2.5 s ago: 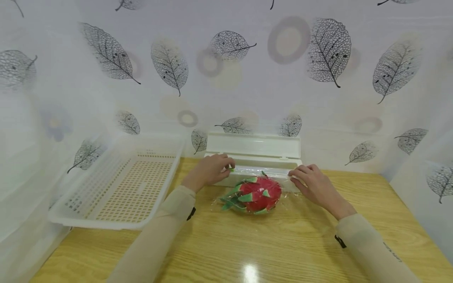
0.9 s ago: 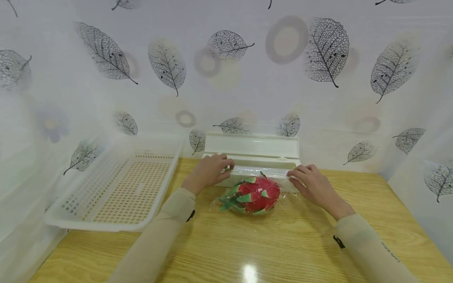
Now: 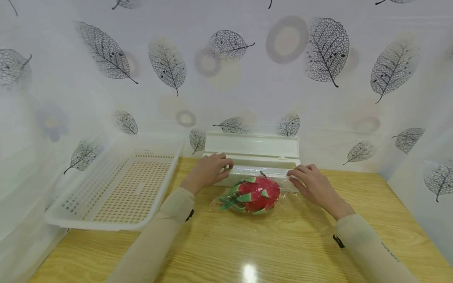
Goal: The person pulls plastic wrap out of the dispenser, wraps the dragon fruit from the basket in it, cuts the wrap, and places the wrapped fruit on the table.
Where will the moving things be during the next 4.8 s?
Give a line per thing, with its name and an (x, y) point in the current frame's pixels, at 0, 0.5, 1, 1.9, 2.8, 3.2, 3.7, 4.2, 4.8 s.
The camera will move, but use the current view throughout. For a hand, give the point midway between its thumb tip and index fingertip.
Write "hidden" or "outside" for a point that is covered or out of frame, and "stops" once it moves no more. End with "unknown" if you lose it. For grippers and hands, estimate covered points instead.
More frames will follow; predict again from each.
left hand: (230, 171) (229, 171) (228, 171) (225, 171) (223, 170) (222, 170) stops

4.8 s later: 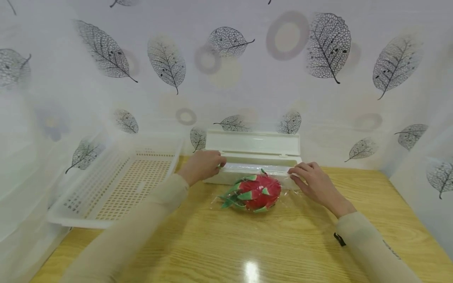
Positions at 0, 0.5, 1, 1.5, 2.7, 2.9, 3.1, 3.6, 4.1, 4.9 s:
left hand: (220, 169) (219, 169) (217, 168) (218, 168) (216, 168) (215, 168) (214, 168) (210, 168) (220, 174) (218, 183)
right hand: (291, 177) (290, 177) (291, 177) (290, 177) (291, 177) (290, 177) (290, 177) (291, 177) (291, 177) (299, 185)

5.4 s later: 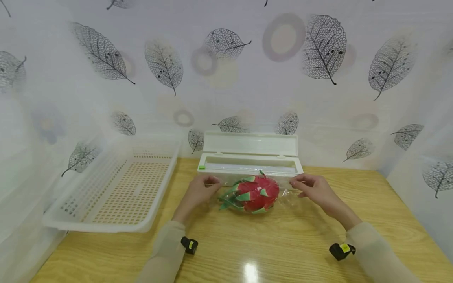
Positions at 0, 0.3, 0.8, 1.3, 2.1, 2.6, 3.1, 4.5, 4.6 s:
left hand: (220, 185) (223, 179) (224, 177) (227, 180) (235, 199) (240, 191) (241, 196) (236, 186) (239, 183)
right hand: (290, 182) (294, 184) (288, 182) (285, 178) (285, 187) (280, 196) (278, 198) (284, 189) (283, 190)

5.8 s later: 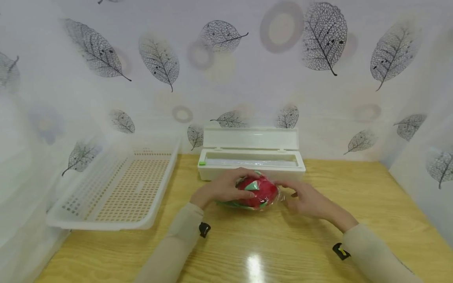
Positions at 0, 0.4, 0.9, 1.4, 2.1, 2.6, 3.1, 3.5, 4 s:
left hand: (257, 187) (243, 179) (225, 182) (227, 188) (212, 194) (223, 196) (228, 192) stops

